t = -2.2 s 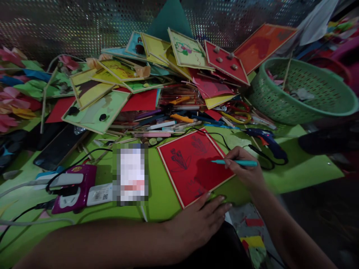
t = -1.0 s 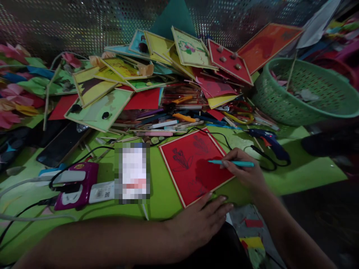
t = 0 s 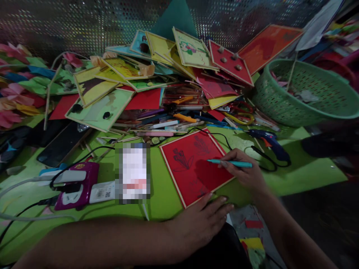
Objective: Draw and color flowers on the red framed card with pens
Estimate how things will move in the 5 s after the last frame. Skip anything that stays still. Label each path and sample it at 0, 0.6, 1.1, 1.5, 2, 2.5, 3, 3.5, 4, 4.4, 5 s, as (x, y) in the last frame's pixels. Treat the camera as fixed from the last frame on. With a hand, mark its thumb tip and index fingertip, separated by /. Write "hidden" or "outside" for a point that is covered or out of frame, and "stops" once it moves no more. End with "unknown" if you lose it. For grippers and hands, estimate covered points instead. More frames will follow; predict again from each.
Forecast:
teal marker pen: (230, 163) (233, 162) (234, 162) (235, 162) (237, 162) (237, 164) (239, 165) (240, 166) (236, 165) (237, 167) (233, 167)
right hand: (220, 162)/(223, 162) (222, 159)/(226, 161) (224, 159)/(228, 161) (226, 158)/(229, 161) (227, 158)/(232, 163) (227, 160)/(231, 164) (228, 160)/(233, 165) (228, 162)/(232, 166) (226, 162)/(230, 166) (225, 163)/(230, 168) (222, 164)/(226, 168)

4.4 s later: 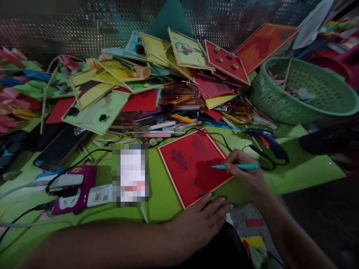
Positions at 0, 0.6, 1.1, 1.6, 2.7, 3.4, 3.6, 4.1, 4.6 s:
teal marker pen: (235, 167) (231, 167) (232, 166) (228, 166) (241, 157) (239, 163) (236, 164) stops
right hand: (223, 162)/(228, 167) (220, 164)/(224, 168) (221, 163)/(224, 166) (218, 165)/(220, 166) (232, 153)/(234, 157) (230, 159)/(232, 162) (226, 161)/(230, 163) stops

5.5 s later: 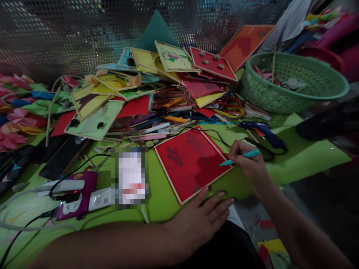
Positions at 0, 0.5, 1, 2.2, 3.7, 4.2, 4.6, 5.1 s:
teal marker pen: (240, 158) (240, 158) (244, 157) (234, 156) (248, 162) (244, 162) (243, 162) (240, 160)
right hand: (228, 155)/(234, 160) (227, 154)/(234, 160) (232, 152)/(237, 158) (222, 153)/(228, 157) (233, 160)/(239, 161) (231, 160)/(236, 163) (230, 161)/(235, 163) (228, 159)/(232, 161)

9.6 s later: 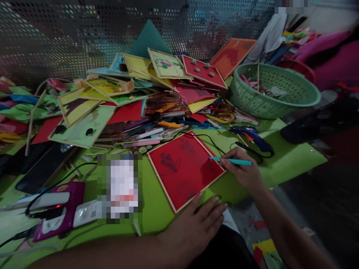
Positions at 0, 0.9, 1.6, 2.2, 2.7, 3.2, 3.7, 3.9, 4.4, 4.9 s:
teal marker pen: (231, 161) (234, 168) (231, 169) (223, 172) (222, 173) (222, 173) (223, 173) (224, 173) (227, 170) (227, 169)
right hand: (220, 159)/(224, 161) (222, 166)/(226, 168) (219, 168)/(223, 170) (214, 175)/(218, 173) (213, 178)/(214, 174) (213, 178)/(213, 174) (215, 176)/(215, 174) (215, 175)/(216, 174) (216, 172)/(220, 173) (216, 170)/(220, 171)

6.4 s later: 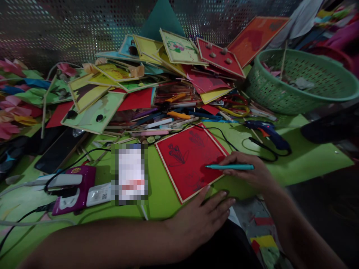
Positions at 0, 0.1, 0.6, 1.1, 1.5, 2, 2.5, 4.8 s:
teal marker pen: (230, 167) (230, 167) (249, 158) (264, 151) (267, 149) (273, 150) (281, 154) (265, 151)
left hand: (215, 221)/(228, 211) (216, 221)/(229, 212) (215, 222)/(228, 211) (214, 221)/(227, 210) (212, 219)/(225, 209) (226, 254)/(242, 225) (193, 217)/(202, 183) (147, 192)/(151, 180)
right hand: (221, 170)/(221, 167) (221, 171)/(220, 167) (242, 159)/(241, 154) (262, 148)/(258, 147) (264, 146)/(261, 145) (271, 145)/(266, 146) (282, 148)/(273, 148) (288, 157)/(277, 155)

